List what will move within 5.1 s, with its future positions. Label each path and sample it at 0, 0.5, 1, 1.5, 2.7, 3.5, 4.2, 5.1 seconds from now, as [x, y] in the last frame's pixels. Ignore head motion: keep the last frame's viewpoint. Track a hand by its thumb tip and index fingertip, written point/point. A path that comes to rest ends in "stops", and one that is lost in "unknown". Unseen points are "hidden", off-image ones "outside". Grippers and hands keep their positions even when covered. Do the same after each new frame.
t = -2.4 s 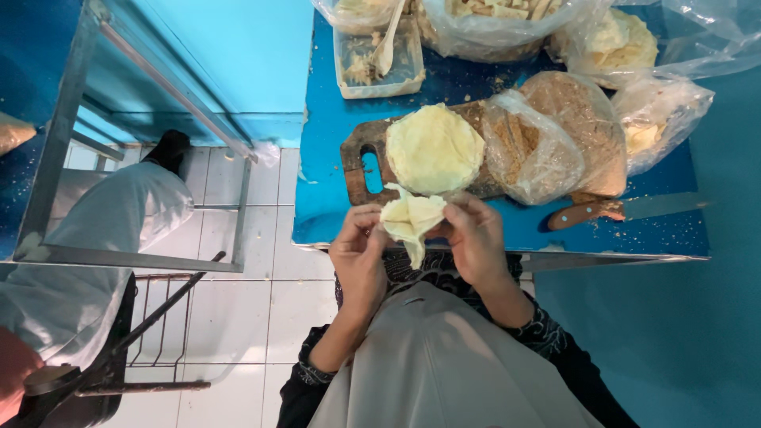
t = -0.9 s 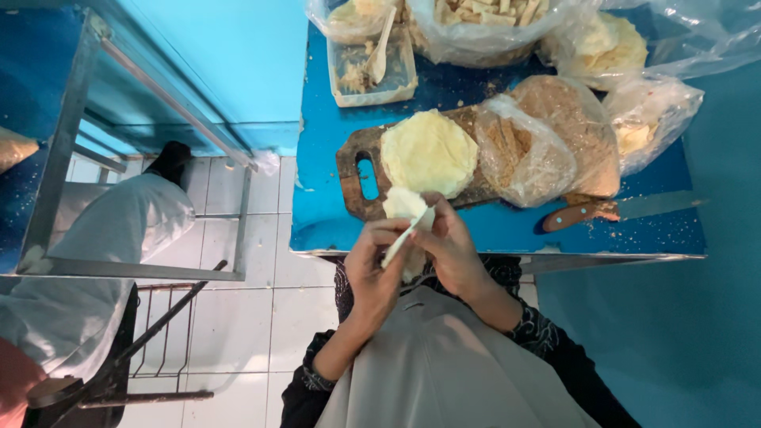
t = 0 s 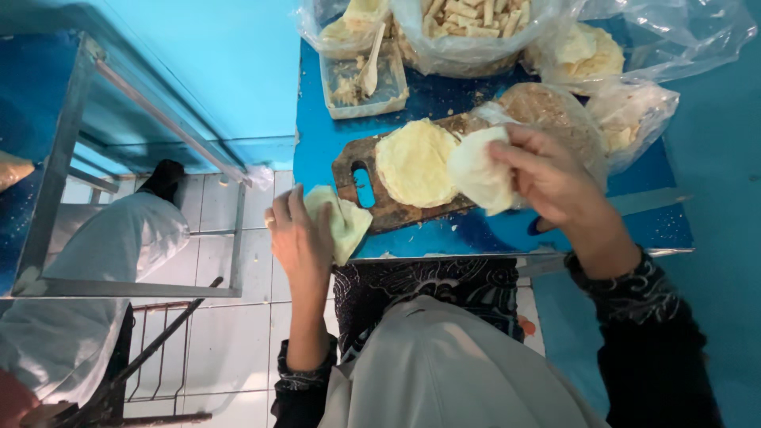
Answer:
thin pale yellow pastry sheet: [482, 170] [418, 149] [421, 161] [428, 160] stops
thin pale yellow pastry sheet: [338, 224] [347, 238] [347, 238] [347, 238] [391, 232] [434, 214] [448, 223] [454, 205]
thin pale yellow pastry sheet: [338, 224] [347, 238] [347, 238] [347, 238] [391, 232] [434, 214] [448, 223] [454, 205]
left hand: [326, 206]/[299, 183] [398, 145]/[387, 140] [394, 188]/[405, 173] [370, 206]/[387, 188] [350, 224]/[367, 217] [387, 209]/[416, 210] [442, 245]/[427, 227] [402, 230]/[414, 210]
right hand: [496, 149]/[482, 146] [449, 125]/[445, 120] [458, 182]/[437, 175] [468, 203]/[447, 186] [427, 207]/[419, 204] [433, 236]/[437, 228] [445, 230]/[444, 220] [474, 193]/[463, 187]

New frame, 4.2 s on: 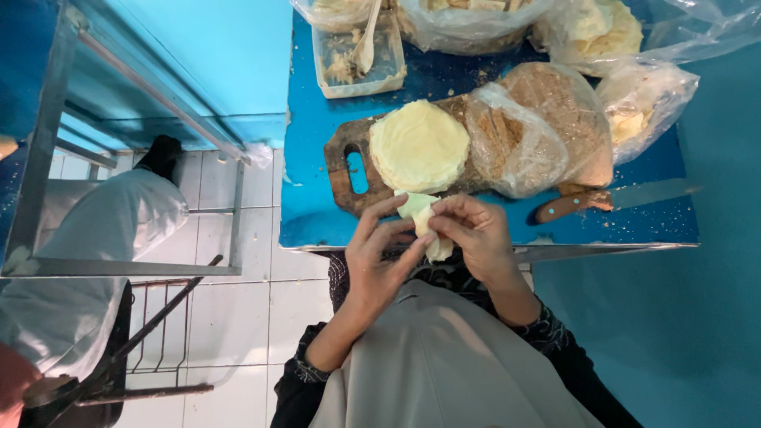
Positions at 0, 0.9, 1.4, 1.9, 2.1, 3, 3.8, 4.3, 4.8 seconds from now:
thin pale yellow pastry sheet: [426, 222] [431, 203] [428, 196] [461, 233] [445, 244] [443, 215] [439, 224] [439, 225] [445, 213]
thin pale yellow pastry sheet: [426, 222] [431, 203] [428, 196] [461, 233] [445, 244] [443, 215] [437, 224] [437, 225] [443, 215]
left hand: [429, 237]/[414, 218] [390, 220]/[404, 198] [384, 189]/[403, 182] [391, 187]/[402, 190] [418, 216]/[419, 207] [420, 219]/[418, 211] [419, 211]/[421, 207] [424, 216]/[423, 214] [425, 223]/[430, 198]
right hand: [435, 220]/[434, 210] [464, 183]/[454, 176] [426, 261]/[436, 226] [466, 199]/[462, 197] [456, 206]/[451, 202] [451, 213]/[439, 212] [451, 223]/[450, 222] [449, 218]/[449, 215] [446, 217]/[469, 188]

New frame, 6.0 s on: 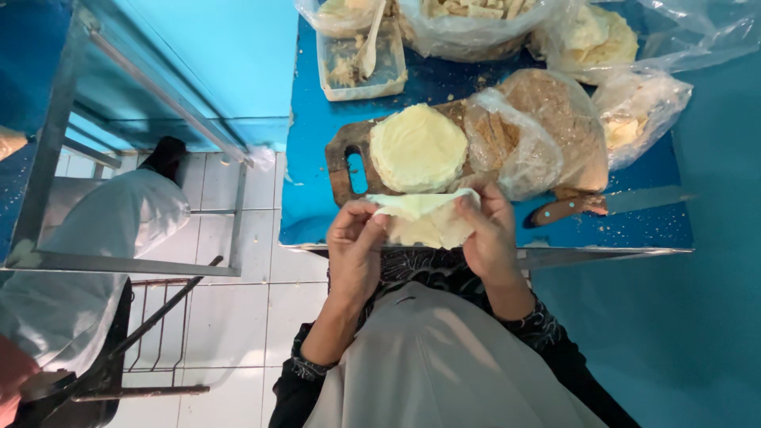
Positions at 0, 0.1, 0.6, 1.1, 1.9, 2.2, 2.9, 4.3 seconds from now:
thin pale yellow pastry sheet: [424, 218] [419, 222] [410, 210] [459, 178] [395, 97] [397, 143] [391, 141] hidden
thin pale yellow pastry sheet: [419, 220] [416, 221] [404, 210] [362, 191] [284, 223] [286, 224] [359, 204] [416, 149]
left hand: [387, 216]/[384, 211] [394, 222]/[391, 218] [360, 202]/[365, 204] [288, 208]/[306, 184] [233, 226]/[247, 212] [235, 224]/[249, 213] [304, 187]/[311, 186] [392, 150]/[387, 133]
right hand: [456, 198]/[459, 190] [438, 223]/[439, 198] [460, 184]/[437, 174] [521, 147]/[492, 140] [432, 128]/[405, 123] [419, 180]/[396, 161] [412, 193]/[403, 154] [436, 130]/[441, 112]

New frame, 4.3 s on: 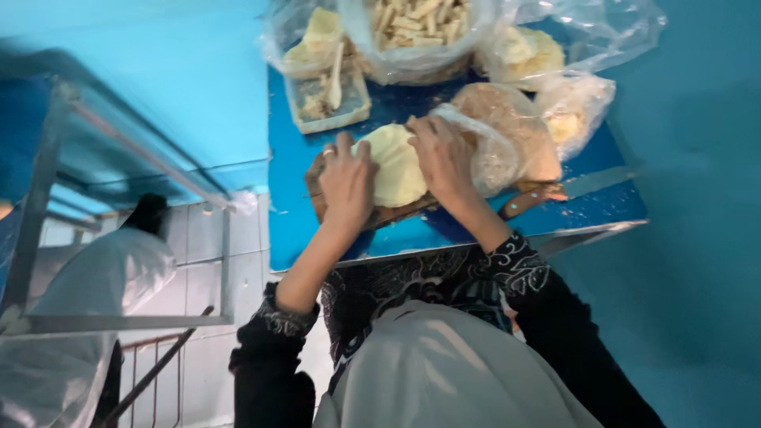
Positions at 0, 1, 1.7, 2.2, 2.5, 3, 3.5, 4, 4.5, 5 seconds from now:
wooden-handled knife: [568, 189] [604, 198] [411, 161] [414, 155] [411, 158] [412, 151] [413, 157] [416, 166] [417, 168] [421, 183]
left hand: [371, 165]/[364, 150] [366, 166]/[354, 153] [358, 159]/[347, 148] [367, 162]/[351, 141] [369, 161]/[351, 139] [363, 120]/[366, 85] [372, 137]/[389, 115] [373, 163]/[395, 141] [374, 172]/[397, 148] [372, 174]/[393, 148]
right hand: [406, 140]/[408, 124] [603, 222]/[613, 207] [426, 193]/[419, 159] [428, 187]/[422, 152] [429, 191]/[421, 155] [431, 184]/[421, 147] [431, 192]/[421, 156] [430, 190]/[422, 157] [438, 198]/[428, 164] [442, 212]/[428, 177]

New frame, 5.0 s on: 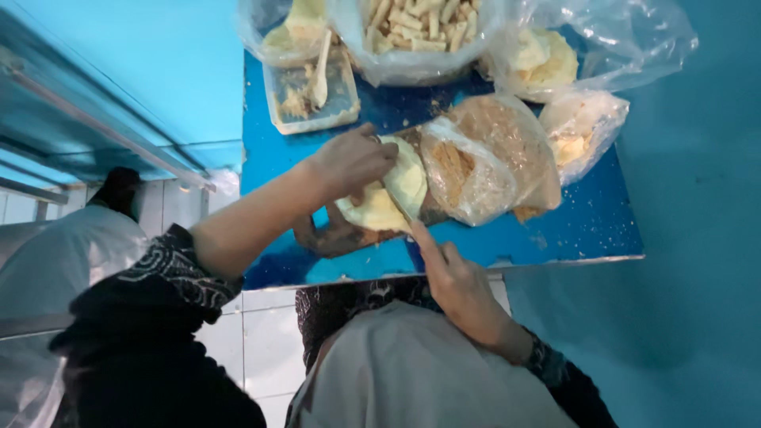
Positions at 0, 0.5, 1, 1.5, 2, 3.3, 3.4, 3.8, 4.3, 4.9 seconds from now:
wooden-handled knife: [405, 215] [400, 212] [413, 221] [414, 211] [403, 201] [597, 233] [571, 220] [556, 214] [560, 220] [560, 220]
left hand: [352, 198]/[376, 172] [351, 200]/[376, 175] [350, 199]/[392, 158] [355, 205]/[367, 106] [348, 197]/[392, 126] [333, 223]/[338, 208] [344, 251]/[340, 220] [352, 256]/[352, 223] [337, 183]/[329, 166] [380, 168]/[364, 147]
right hand: [425, 255]/[412, 218] [423, 258]/[407, 220] [434, 269]/[423, 234] [445, 248]/[439, 216] [418, 230]/[407, 193] [581, 266]/[608, 238] [545, 256]/[580, 226] [510, 248]/[551, 212] [522, 243]/[561, 209] [545, 235]/[584, 208]

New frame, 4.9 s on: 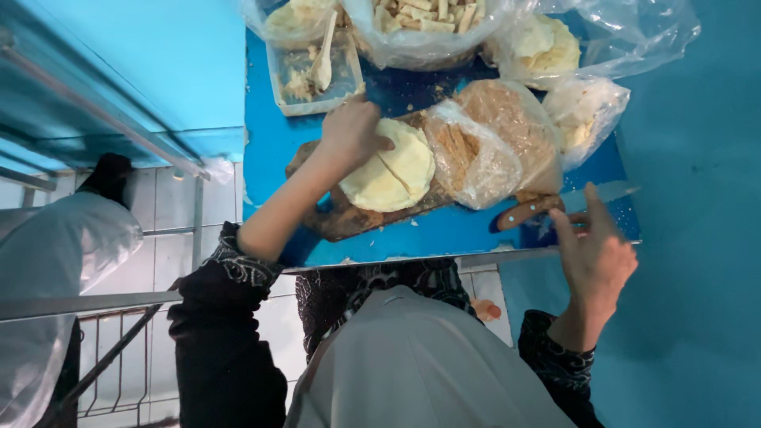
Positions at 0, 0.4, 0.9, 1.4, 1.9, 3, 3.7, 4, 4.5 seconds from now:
stack of pale yellow pastry sheets: [388, 165] [394, 163] [394, 163] [401, 161] [399, 156] [405, 144] [455, 155] [468, 189] [463, 189]
left hand: [389, 149]/[372, 128] [390, 150]/[385, 113] [385, 149]/[394, 130] [400, 154]/[414, 122] [388, 142]/[402, 110] [370, 185]/[360, 176] [343, 146]/[341, 141] [352, 183]/[354, 169] [364, 202]/[364, 194]
right hand: [552, 214]/[590, 187] [558, 204]/[594, 181] [486, 189]/[500, 159] [414, 184]/[451, 108] [418, 164]/[416, 148] [420, 137]/[415, 124] [488, 146]/[488, 137] [494, 183]/[485, 162] [489, 185]/[481, 161]

